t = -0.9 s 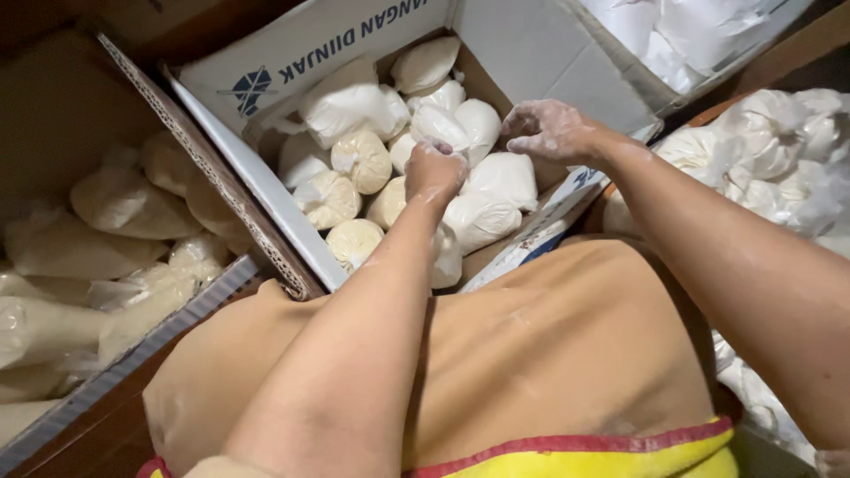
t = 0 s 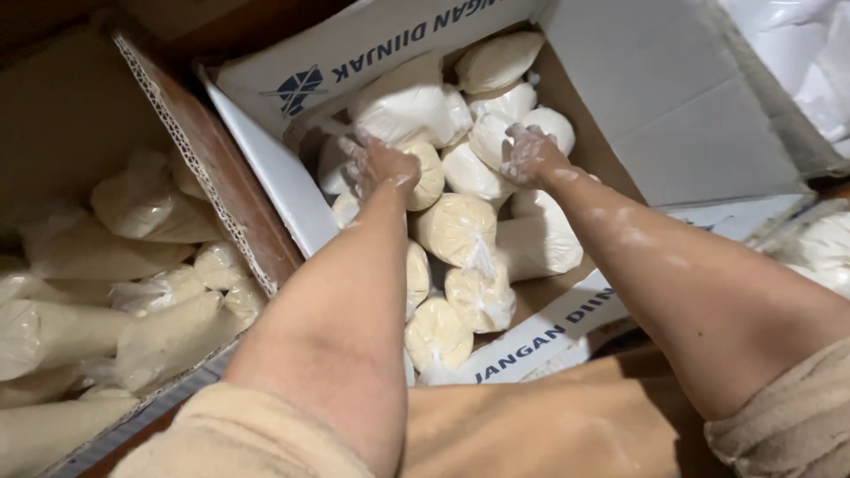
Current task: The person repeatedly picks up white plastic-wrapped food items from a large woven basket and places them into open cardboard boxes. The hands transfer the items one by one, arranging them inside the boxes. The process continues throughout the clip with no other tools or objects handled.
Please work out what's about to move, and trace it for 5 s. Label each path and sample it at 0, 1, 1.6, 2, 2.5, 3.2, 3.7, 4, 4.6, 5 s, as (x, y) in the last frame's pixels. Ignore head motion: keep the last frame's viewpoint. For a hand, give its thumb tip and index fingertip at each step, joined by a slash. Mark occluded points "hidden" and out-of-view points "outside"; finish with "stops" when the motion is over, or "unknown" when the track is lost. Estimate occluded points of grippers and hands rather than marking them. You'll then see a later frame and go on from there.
white plastic bag of flour: (401, 104) (405, 106) (416, 106) (430, 120) (438, 235) (509, 222) outside outside outside outside
white plastic bag of flour: (494, 138) (483, 158) (473, 158) (496, 150) (516, 232) (615, 218) outside hidden outside outside
left hand: (405, 160)/(353, 125) (388, 149)/(355, 127) (394, 139)/(364, 111) (419, 161)/(381, 162) (451, 256)/(430, 264) (546, 259)/(521, 244) outside outside outside outside
right hand: (506, 164)/(511, 134) (460, 150)/(462, 101) (463, 141)/(458, 125) (490, 180)/(498, 163) (503, 248)/(534, 228) (584, 223)/(614, 194) outside outside outside outside

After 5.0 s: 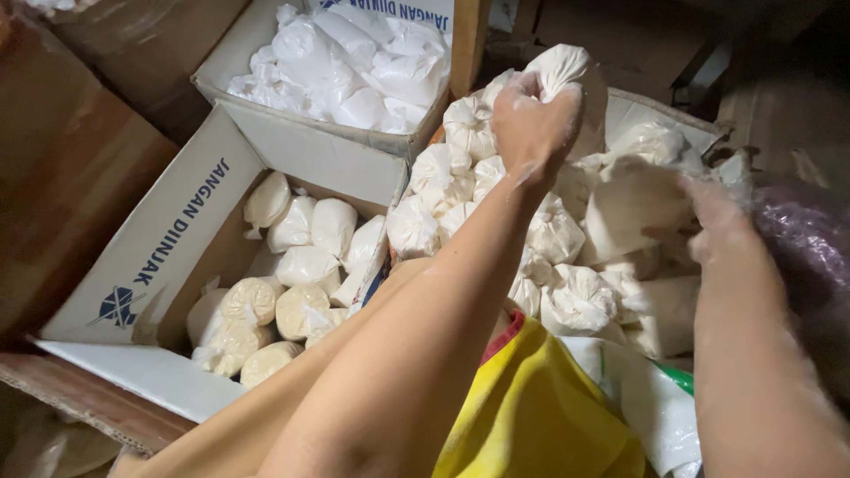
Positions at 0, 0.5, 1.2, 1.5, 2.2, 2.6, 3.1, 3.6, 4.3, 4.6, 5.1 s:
white plastic bag of flour: (568, 90) (559, 104) (608, 115) (623, 149) (599, 194) (582, 170) hidden hidden hidden hidden hidden
white plastic bag of flour: (632, 206) (614, 213) (629, 218) (629, 218) (629, 218) (629, 218) hidden hidden hidden hidden hidden
left hand: (565, 92)/(551, 99) (558, 99)/(524, 87) (604, 112)/(607, 89) (617, 146)/(617, 133) (586, 170)/(586, 166) (523, 125)/(504, 105) (310, 204)/(287, 197) (215, 289)/(188, 287) (198, 295)/(174, 296) (216, 292)/(192, 298) (259, 315)/(229, 324)
right hand: (682, 174)/(676, 183) (634, 157)/(624, 164) (652, 182)/(637, 193) (637, 113)/(617, 131) (587, 139)/(573, 157) (621, 119)/(598, 132) (574, 53)/(576, 33) (312, 132)/(305, 97) (261, 262)/(263, 221) (265, 269)/(279, 235) (309, 276)/(328, 256)

